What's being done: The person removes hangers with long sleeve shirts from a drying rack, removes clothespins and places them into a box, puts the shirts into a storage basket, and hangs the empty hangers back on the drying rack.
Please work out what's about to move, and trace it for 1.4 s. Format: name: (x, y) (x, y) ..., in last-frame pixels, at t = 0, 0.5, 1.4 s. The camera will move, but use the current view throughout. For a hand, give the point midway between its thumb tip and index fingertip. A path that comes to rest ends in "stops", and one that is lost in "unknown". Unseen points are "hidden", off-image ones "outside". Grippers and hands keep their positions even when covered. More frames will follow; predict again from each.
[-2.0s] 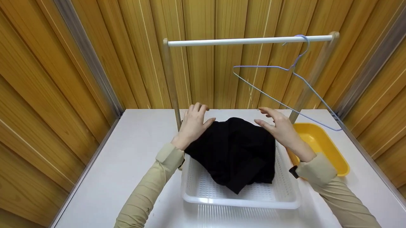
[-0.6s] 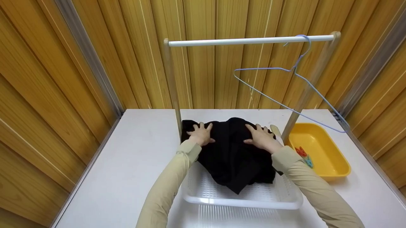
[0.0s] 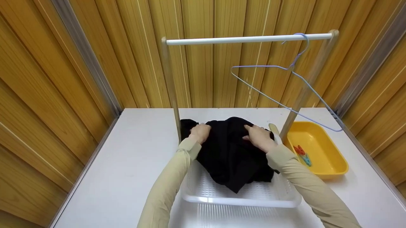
left hand: (210, 133) (211, 129) (215, 120)
right hand: (247, 133) (251, 134) (256, 122)

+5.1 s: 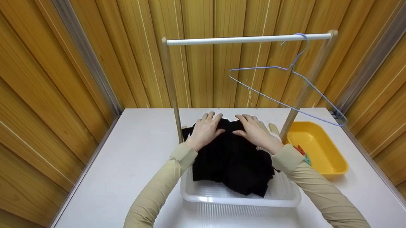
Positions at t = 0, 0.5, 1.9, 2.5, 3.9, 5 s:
left hand: (226, 124) (224, 124) (220, 131) (220, 133) (223, 123) (230, 137)
right hand: (238, 126) (237, 125) (235, 134) (236, 134) (241, 121) (245, 134)

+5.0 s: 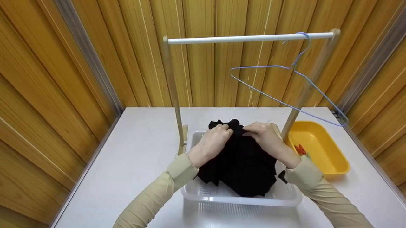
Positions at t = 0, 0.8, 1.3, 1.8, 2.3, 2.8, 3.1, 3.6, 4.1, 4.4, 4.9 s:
black long sleeve shirt: (237, 160) (237, 164) (237, 165) (237, 165) (236, 165) (236, 165) (236, 164) (236, 165) (236, 168) stops
left hand: (231, 137) (229, 158) (231, 146) (227, 131) (225, 135) (225, 132) (225, 129) (230, 129) (230, 149) (230, 158) (233, 155)
right hand: (246, 134) (248, 156) (248, 147) (243, 133) (243, 136) (245, 132) (247, 129) (252, 128) (251, 148) (250, 158) (251, 156)

